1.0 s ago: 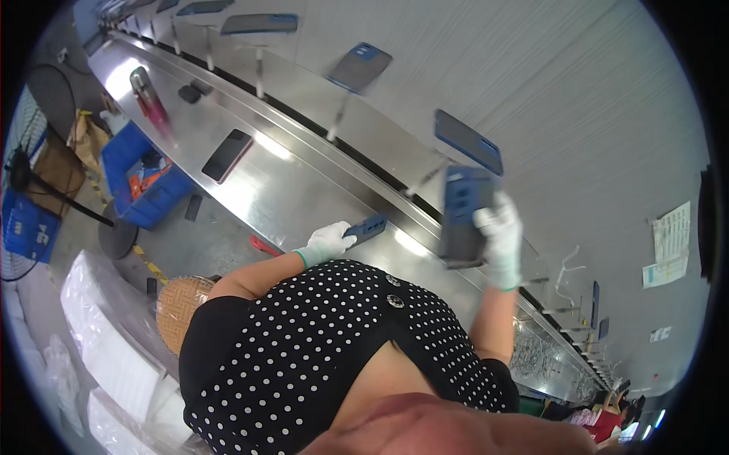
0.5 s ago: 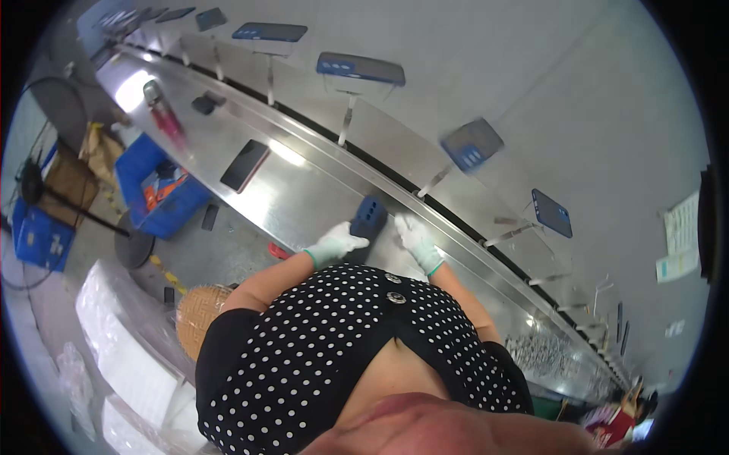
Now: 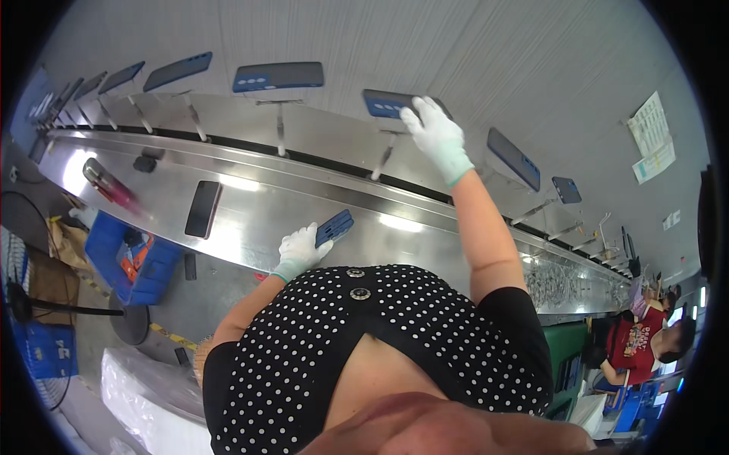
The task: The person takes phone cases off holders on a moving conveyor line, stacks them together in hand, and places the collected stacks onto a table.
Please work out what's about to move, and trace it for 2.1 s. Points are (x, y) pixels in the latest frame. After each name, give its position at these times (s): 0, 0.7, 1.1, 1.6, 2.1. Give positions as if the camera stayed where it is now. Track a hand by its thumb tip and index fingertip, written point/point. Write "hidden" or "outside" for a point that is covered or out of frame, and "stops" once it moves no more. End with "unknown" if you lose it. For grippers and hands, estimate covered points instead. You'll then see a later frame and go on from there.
stack of blue phone cases: (330, 230) (278, 216) (277, 209) (265, 193) (253, 188)
blue-edged translucent phone case: (406, 107) (426, 115) (299, 85) (245, 176) hidden
left hand: (330, 244)/(314, 230) (274, 229)/(265, 217) (275, 223)/(267, 212) (266, 203)/(262, 203) (253, 208)/(243, 200)
right hand: (409, 111)/(422, 103) (473, 121)/(474, 127) (358, 68)/(360, 69) (284, 167)/(293, 141) (286, 106)/(280, 95)

